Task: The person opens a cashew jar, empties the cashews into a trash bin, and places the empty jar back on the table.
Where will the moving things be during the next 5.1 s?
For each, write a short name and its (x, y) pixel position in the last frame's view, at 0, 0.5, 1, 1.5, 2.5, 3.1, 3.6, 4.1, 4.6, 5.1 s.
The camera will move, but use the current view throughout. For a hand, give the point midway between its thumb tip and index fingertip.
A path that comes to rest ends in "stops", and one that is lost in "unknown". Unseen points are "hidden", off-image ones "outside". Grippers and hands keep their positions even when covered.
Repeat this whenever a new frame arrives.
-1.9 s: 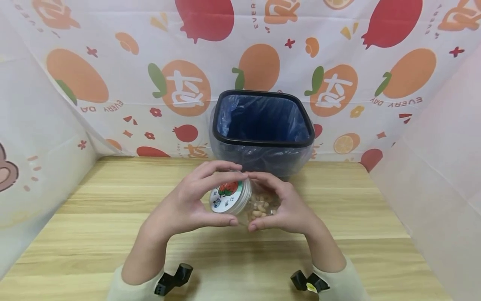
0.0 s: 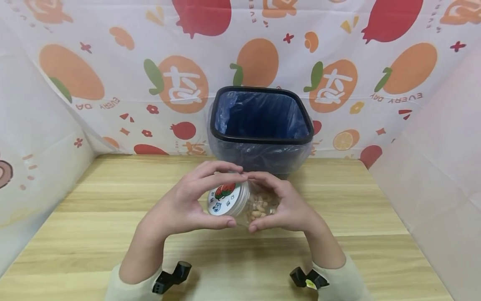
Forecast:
round jar lid with printed label: (227, 197) (226, 196) (226, 196) (225, 199) (224, 199) (224, 198) (225, 201) (212, 197) (188, 199) (173, 203)
left hand: (229, 204) (227, 201) (227, 202) (227, 209) (226, 206) (226, 205) (225, 205) (213, 202) (190, 203) (176, 207)

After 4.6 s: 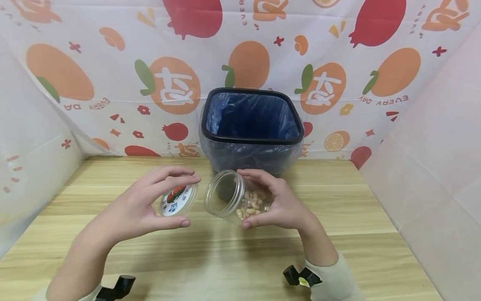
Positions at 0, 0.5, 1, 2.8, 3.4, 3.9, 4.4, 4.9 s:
round jar lid with printed label: (177, 198) (162, 203) (162, 208) (172, 230) (171, 233) stops
left hand: (181, 203) (167, 208) (167, 212) (169, 239) (166, 242) (175, 228) (186, 168) (209, 144)

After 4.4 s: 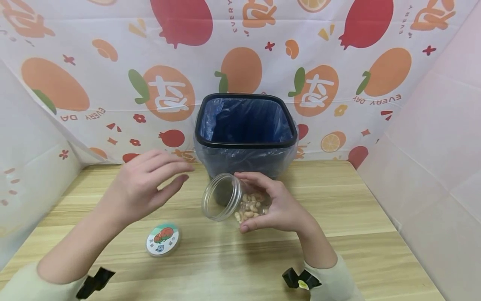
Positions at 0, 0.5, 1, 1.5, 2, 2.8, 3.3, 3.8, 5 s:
clear plastic jar: (238, 202) (239, 202) (238, 202) (244, 200) (274, 176) (291, 117) (290, 106) (289, 102) (279, 106)
cashews: (250, 208) (251, 208) (251, 208) (256, 206) (289, 187) (310, 134) (309, 126) (306, 121) (275, 116)
left hand: (178, 174) (201, 149) (204, 149) stops
right hand: (226, 203) (227, 202) (226, 202) (234, 198) (264, 176) (280, 114) (276, 101) (270, 98) (260, 105)

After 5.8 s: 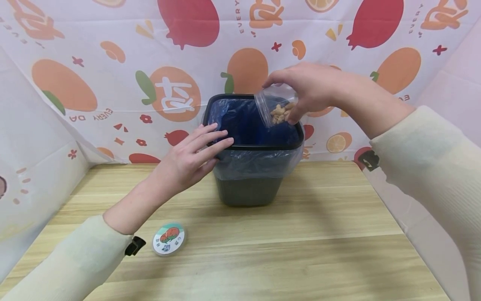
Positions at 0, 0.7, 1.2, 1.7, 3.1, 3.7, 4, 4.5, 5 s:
clear plastic jar: (281, 104) (277, 102) (276, 103) (278, 104) (311, 101) (326, 117) (331, 127) (334, 150) (329, 168)
cashews: (281, 114) (266, 123) hidden hidden hidden hidden hidden hidden hidden
right hand: (265, 106) (263, 106) (264, 105) (265, 107) (300, 100) (318, 107) (324, 119) (326, 142) (321, 162)

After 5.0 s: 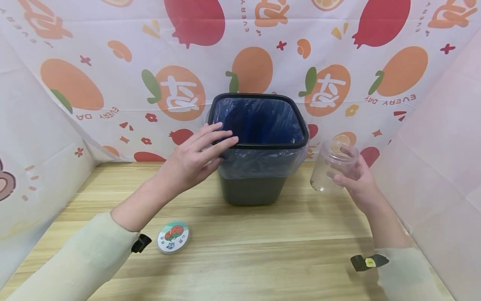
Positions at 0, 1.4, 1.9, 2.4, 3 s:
clear plastic jar: (334, 167) (319, 194) (318, 197) (317, 199) (316, 200)
right hand: (326, 161) (314, 187) (311, 190) (309, 194) (308, 197)

